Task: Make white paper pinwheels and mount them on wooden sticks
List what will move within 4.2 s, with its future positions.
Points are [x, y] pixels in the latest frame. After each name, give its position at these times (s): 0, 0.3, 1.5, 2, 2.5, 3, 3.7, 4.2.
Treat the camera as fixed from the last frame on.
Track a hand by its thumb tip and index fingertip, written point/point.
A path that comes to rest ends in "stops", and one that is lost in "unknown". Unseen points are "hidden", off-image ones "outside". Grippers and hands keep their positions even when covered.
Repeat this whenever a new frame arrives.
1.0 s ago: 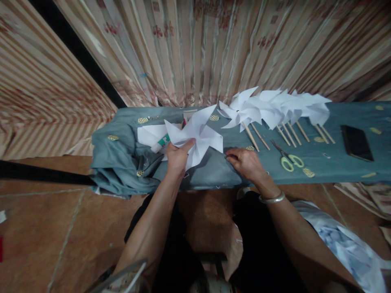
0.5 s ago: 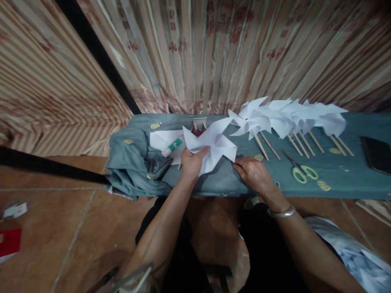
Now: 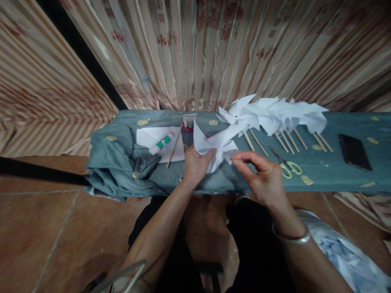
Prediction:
white paper pinwheel: [216, 149] [222, 150] [222, 154] [224, 155] [222, 156] [222, 155] [225, 159] [226, 160]
metal thumbtack: [232, 160] [229, 157] [226, 157] [227, 158] [226, 159] [224, 158] [228, 161] [229, 162]
left hand: [216, 149]/[212, 142] [220, 152]/[215, 142] [224, 155]/[221, 146] [224, 157]/[221, 147] [226, 158]/[218, 146] [227, 158]/[219, 149] [232, 162]/[221, 154] [231, 163]/[222, 156]
right hand: [235, 161]/[231, 161] [230, 157]/[228, 158] [228, 158]/[228, 159] [228, 159]/[228, 159] [228, 158]/[228, 159] [226, 158]/[240, 139] [230, 163]/[229, 157] [230, 165]/[230, 162]

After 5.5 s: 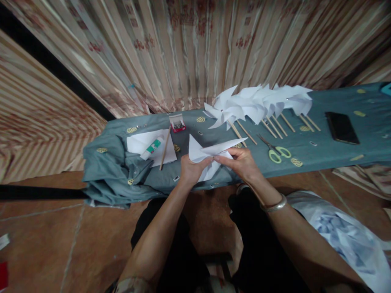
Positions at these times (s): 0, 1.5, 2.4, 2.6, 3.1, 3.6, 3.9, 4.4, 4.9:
left hand: [214, 158]/[208, 154] [215, 158]/[208, 155] [215, 160]/[211, 155] [215, 158]/[211, 152] [213, 160]/[211, 153] [213, 161]/[210, 156] [212, 162]/[210, 156] [195, 157]/[194, 151] [164, 154]/[165, 150]

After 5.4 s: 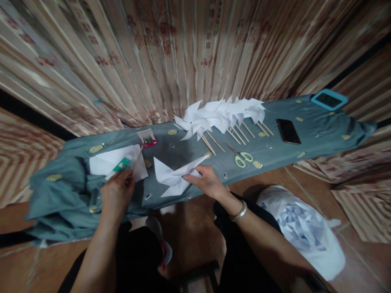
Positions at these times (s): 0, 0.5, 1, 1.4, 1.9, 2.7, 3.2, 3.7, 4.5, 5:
white paper pinwheel: [178, 175] [182, 178] [183, 182] [184, 184] [182, 188] stops
wooden stick: [136, 163] [143, 172] [158, 180] [159, 180] [161, 180] [167, 190] [171, 191] stops
left hand: [131, 177]/[133, 172] [135, 190]/[140, 182] [147, 194]/[154, 186] [158, 181]/[162, 176] [168, 171]/[172, 169] [178, 180]/[181, 177] [180, 182]/[184, 181] stops
right hand: [184, 177]/[185, 180] [185, 180]/[186, 181] [185, 183]/[185, 182] [187, 185]/[188, 187] [186, 188]/[185, 190] [193, 185]/[184, 184] stops

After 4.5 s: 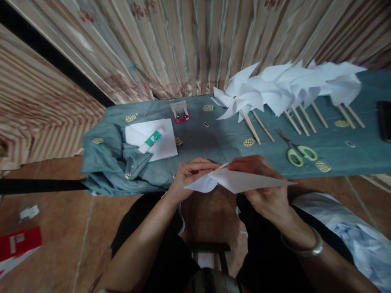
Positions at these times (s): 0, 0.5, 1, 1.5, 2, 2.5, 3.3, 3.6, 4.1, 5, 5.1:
white paper pinwheel: [221, 179] [221, 179] [221, 180] [221, 180] [220, 177] [219, 170] [216, 168] [216, 173] [217, 170] stops
wooden stick: [205, 177] [204, 177] [205, 177] [204, 177] [201, 178] hidden hidden hidden hidden [208, 207] [208, 206]
left hand: [216, 170]/[220, 168] [216, 170]/[220, 168] [216, 170]/[220, 168] [216, 171]/[219, 168] [217, 175]/[219, 168] [214, 176]/[213, 176] [213, 180]/[213, 180] [213, 187]/[211, 184] [210, 190]/[209, 183] [216, 196]/[219, 194] [216, 196]/[219, 194]
right hand: [238, 176]/[228, 170] [238, 176]/[227, 171] [237, 176]/[227, 171] [237, 176]/[226, 172] [233, 171]/[226, 171] [225, 168]/[225, 167] [221, 168]/[222, 166] [219, 178]/[225, 173] [221, 172]/[224, 169] [223, 166]/[225, 167] [222, 165]/[224, 165]

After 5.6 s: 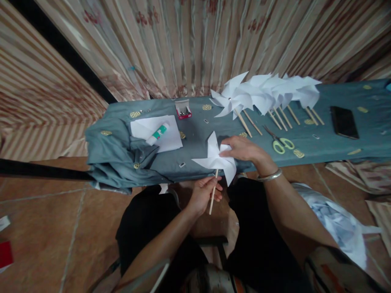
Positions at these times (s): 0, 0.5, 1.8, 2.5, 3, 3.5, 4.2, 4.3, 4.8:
wooden stick: [214, 189] [215, 188] [217, 189] [219, 190] [220, 189] [221, 188] [224, 188] [224, 189] [221, 188]
left hand: [220, 177]/[222, 179] [220, 176]/[222, 179] [222, 177]/[224, 180] [224, 179]/[226, 183] [225, 179]/[227, 184] [226, 178]/[228, 183] [229, 176]/[231, 191] [228, 176]/[230, 191] [225, 178]/[228, 182]

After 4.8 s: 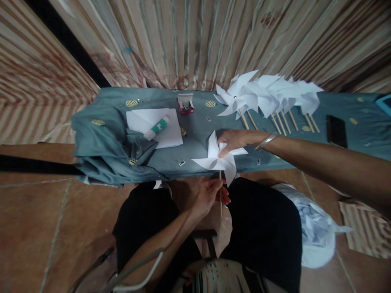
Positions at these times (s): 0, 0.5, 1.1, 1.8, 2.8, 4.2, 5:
white paper pinwheel: [218, 157] [219, 156] [220, 155] [219, 156] [219, 157] [221, 144] [211, 92]
wooden stick: [221, 190] [220, 189] [220, 189] [215, 188] [216, 188] [216, 183] [217, 135]
metal thumbtack: hidden hidden hidden hidden hidden [221, 143] [211, 92]
left hand: [226, 180]/[227, 184] [226, 179]/[227, 183] [227, 179]/[225, 183] [221, 182]/[222, 185] [222, 182]/[224, 187] [222, 175]/[223, 179] [222, 129]/[223, 132]

